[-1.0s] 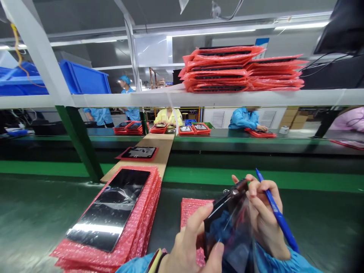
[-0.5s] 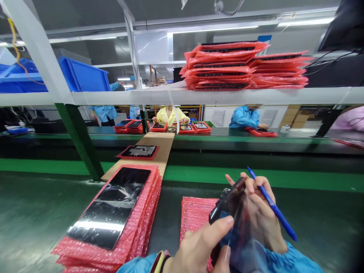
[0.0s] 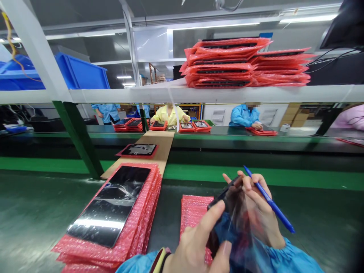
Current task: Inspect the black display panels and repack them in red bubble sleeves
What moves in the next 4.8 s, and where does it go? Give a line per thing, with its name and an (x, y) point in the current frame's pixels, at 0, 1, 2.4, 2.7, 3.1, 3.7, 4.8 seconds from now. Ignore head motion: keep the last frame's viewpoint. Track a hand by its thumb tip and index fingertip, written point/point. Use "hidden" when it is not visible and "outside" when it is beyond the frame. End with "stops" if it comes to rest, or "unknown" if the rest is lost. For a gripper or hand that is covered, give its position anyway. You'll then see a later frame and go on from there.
black display panel with clear film: (233, 235) (224, 242) (223, 269) (211, 269) (210, 264) (212, 258) hidden
blue pen: (269, 199) (279, 203) (251, 213) (238, 222) (239, 195) (238, 197) (286, 234)
red bubble sleeve: (196, 220) (196, 220) (196, 220) (196, 220) outside (221, 269) hidden
right hand: (244, 185)/(253, 183) (251, 190)/(262, 184) (231, 201)/(238, 204) (225, 210)/(228, 208) (231, 185)/(231, 182) (228, 189)/(227, 185) (264, 209)/(257, 209)

